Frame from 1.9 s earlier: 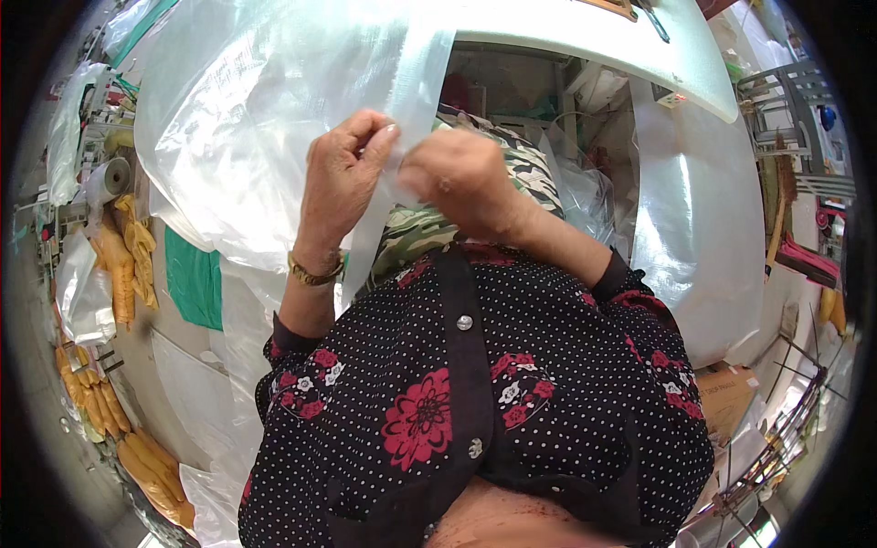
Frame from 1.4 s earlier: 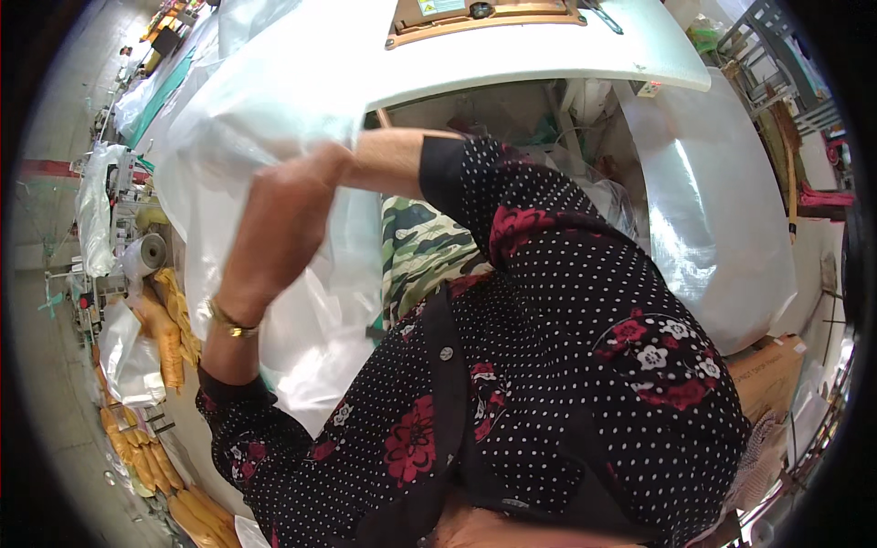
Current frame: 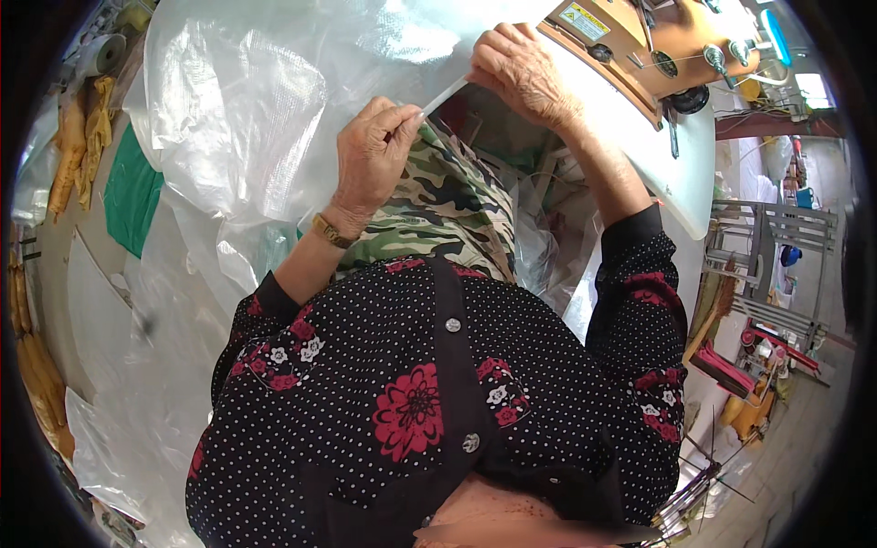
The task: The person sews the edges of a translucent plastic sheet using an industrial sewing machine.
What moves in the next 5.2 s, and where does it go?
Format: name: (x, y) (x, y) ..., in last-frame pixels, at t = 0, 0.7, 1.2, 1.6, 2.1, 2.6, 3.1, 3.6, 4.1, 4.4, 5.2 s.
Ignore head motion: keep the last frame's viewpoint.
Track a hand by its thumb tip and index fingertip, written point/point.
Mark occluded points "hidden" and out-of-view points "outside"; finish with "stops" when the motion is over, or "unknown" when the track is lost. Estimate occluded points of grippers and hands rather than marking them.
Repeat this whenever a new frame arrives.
large translucent plastic bag: (281, 103) (299, 72) (329, 44) outside outside outside (303, 37) (322, 21) (328, 53) (331, 49) (356, 21)
left hand: (420, 119)/(420, 109) (411, 124)/(424, 103) (461, 151)/(479, 141) (465, 142)/(475, 137) (529, 65)/(527, 62) (510, 43)/(520, 14) (414, 74)/(414, 70) (413, 86)/(410, 81) (457, 116)/(457, 115) (447, 114)/(456, 112) (412, 79)/(413, 77)
right hand: (465, 80)/(477, 67) (520, 28)/(547, 14) (544, 1)/outside (531, 19)/(556, 6) (549, 12)/(555, 7) (569, 12)/(577, 4) (397, 121)/(407, 126) (393, 139)/(389, 150) (407, 176)/(416, 194) (386, 179)/(408, 189) (451, 129)/(482, 111)

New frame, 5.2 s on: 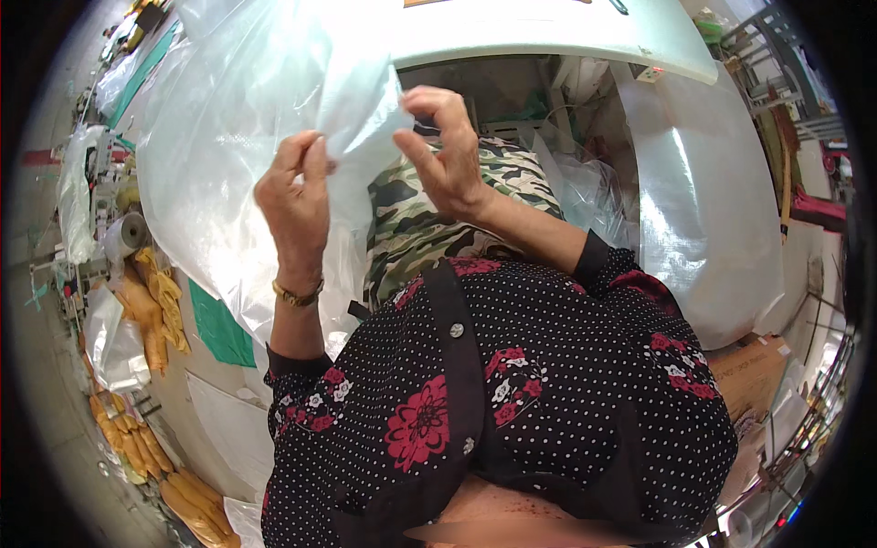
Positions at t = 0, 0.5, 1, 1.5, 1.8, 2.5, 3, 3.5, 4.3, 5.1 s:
large translucent plastic bag: (254, 137) (180, 163) (255, 160) (263, 145) (266, 173) (270, 202) (270, 204) (256, 175) (270, 100) (261, 73)
left hand: (323, 141)/(326, 137) (301, 126)/(311, 122) (372, 157)/(375, 151) (383, 147)/(382, 141) (388, 154)/(387, 156) (399, 163)/(391, 160) (384, 159)/(366, 129) (369, 156)/(353, 129) (408, 149)/(415, 130) (408, 44)/(407, 42)
right hand: (383, 151)/(401, 117) (252, 147)/(258, 136) (311, 199)/(308, 186) (352, 176)/(347, 171) (413, 135)/(410, 125) (411, 137)/(396, 137) (392, 141)/(380, 140) (368, 106)/(372, 94) outside outside

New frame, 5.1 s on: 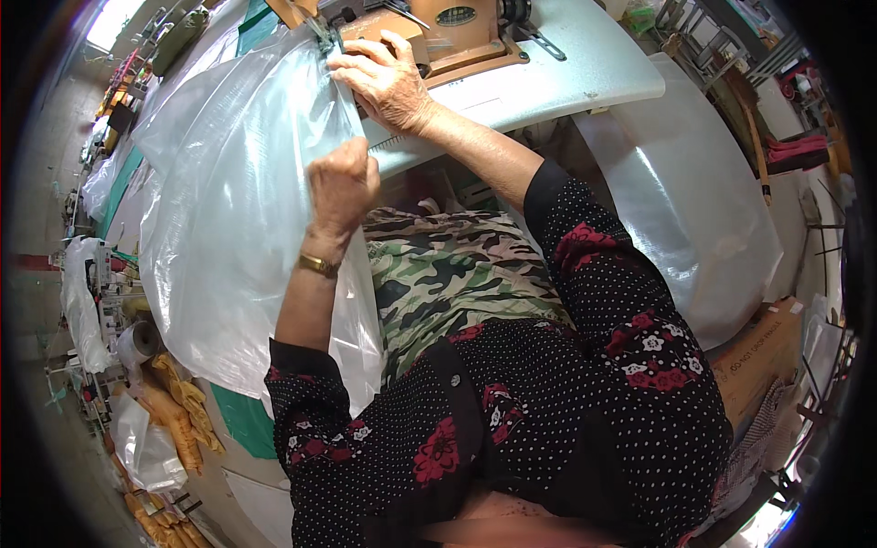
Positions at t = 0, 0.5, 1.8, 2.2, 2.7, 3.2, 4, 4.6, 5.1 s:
large translucent plastic bag: (240, 212) (234, 219) (232, 208) (229, 212) (223, 216) (221, 233) (227, 250) stops
black thread snips: (547, 45) (547, 45) (547, 45) (542, 45) (536, 45) (541, 44) (574, 66) (323, 125) (295, 65)
left hand: (365, 157)/(364, 154) (354, 126)/(349, 114) (338, 111)/(331, 93) (327, 107)/(321, 77) (308, 83)/(313, 66) (292, 89)/(291, 73) (260, 131)/(260, 114) stops
right hand: (347, 87)/(337, 75) (351, 79)/(335, 65) (346, 83)/(334, 69) (498, 58)/(503, 38) (534, 53)/(537, 37) (544, 55)/(551, 38) (587, 68)/(576, 79) (330, 131)/(341, 110) (321, 64)/(325, 52)

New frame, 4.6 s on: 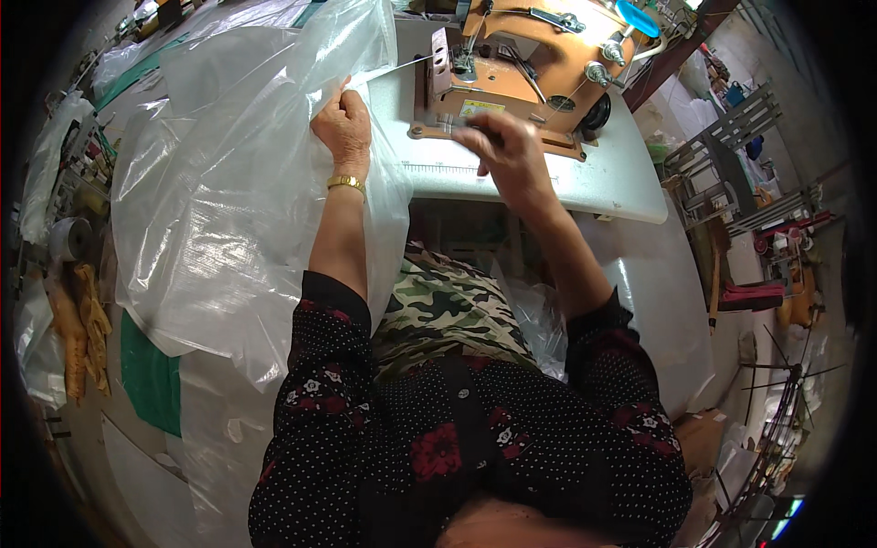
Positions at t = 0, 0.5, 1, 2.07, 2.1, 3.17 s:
large translucent plastic bag: (247, 192) (240, 187) (242, 187) (288, 275) (286, 276) (222, 417)
black thread snips: (459, 127) (426, 60) (576, 118) (604, 182) stops
left hand: (343, 92)/(350, 76) (348, 93)/(354, 76) (348, 95)/(353, 82) (244, 360)/(210, 361) (242, 364)/(206, 368) (143, 333)/(134, 250)
right hand: (455, 135)/(462, 124) (439, 73)/(448, 66) (579, 134)/(588, 128) (378, 168)/(388, 129) (376, 170)/(387, 131) (183, 315)/(175, 283)

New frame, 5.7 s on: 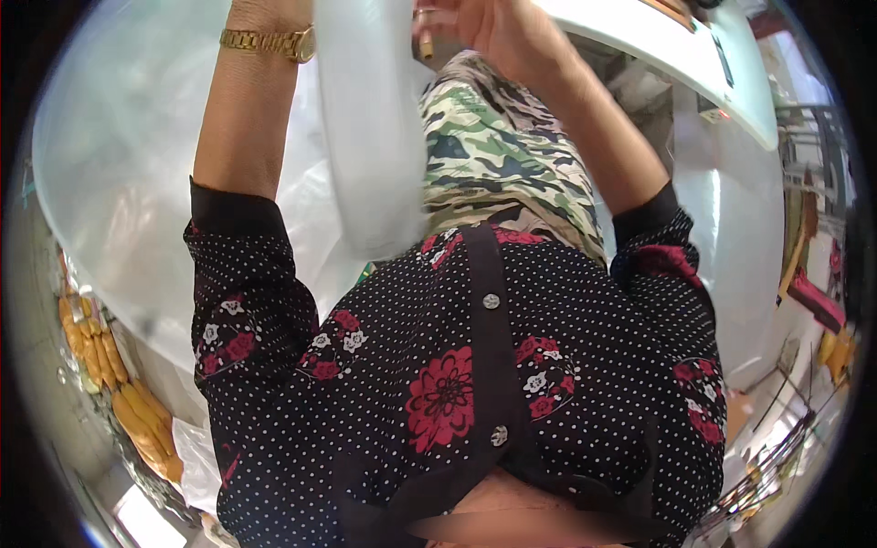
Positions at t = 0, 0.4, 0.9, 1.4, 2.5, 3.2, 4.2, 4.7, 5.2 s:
large translucent plastic bag: (308, 178) (276, 86) (351, 55) (328, 66) (226, 120) stops
translucent plastic sheet: hidden (604, 229) (604, 229) (583, 248) (678, 257) (630, 148) (565, 84) (478, 69) (464, 63)
right hand: outside (569, 138)/(543, 138) (617, 186)/(618, 182) (605, 291)/(603, 296) (740, 218)/(719, 211) (652, 98)/(639, 91) (632, 253)/(632, 253) (569, 96)/(571, 61) (684, 113)/(668, 112)

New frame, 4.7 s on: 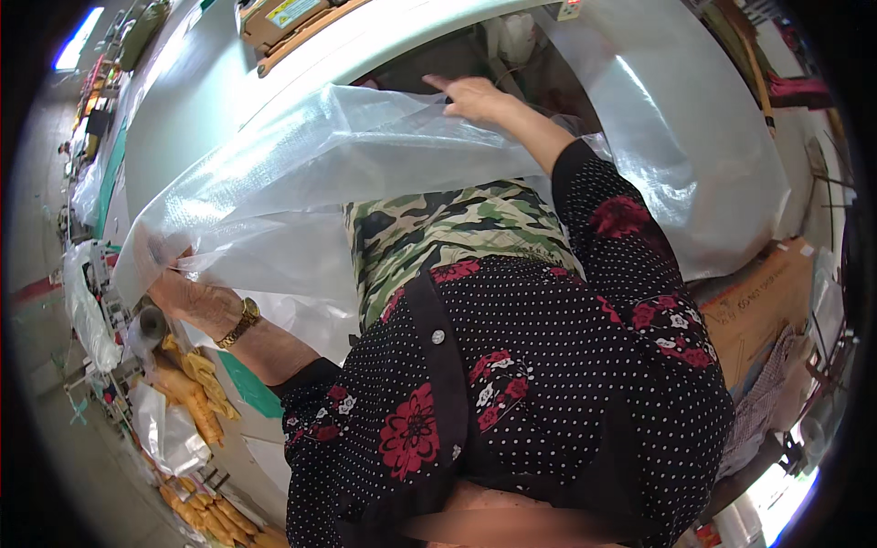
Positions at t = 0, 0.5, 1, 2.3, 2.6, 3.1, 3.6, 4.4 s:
translucent plastic sheet: (349, 158) (305, 174) (294, 180) (286, 158) (290, 173) (284, 189) (266, 241) (256, 270)
left hand: (145, 238)/(143, 225) (134, 306)/(129, 300) (139, 302)/(145, 312) (349, 36)/(345, 49) (357, 46)/(354, 52) (364, 58)/(365, 58) (353, 83)/(353, 82) (312, 81)/(310, 80)
right hand: (449, 107)/(429, 77) (507, 62)/(498, 73) (330, 65)/(325, 27) (388, 29)/outside (396, 26)/outside (409, 37)/(417, 17) (371, 88)/(361, 85) (338, 92)/(336, 90)

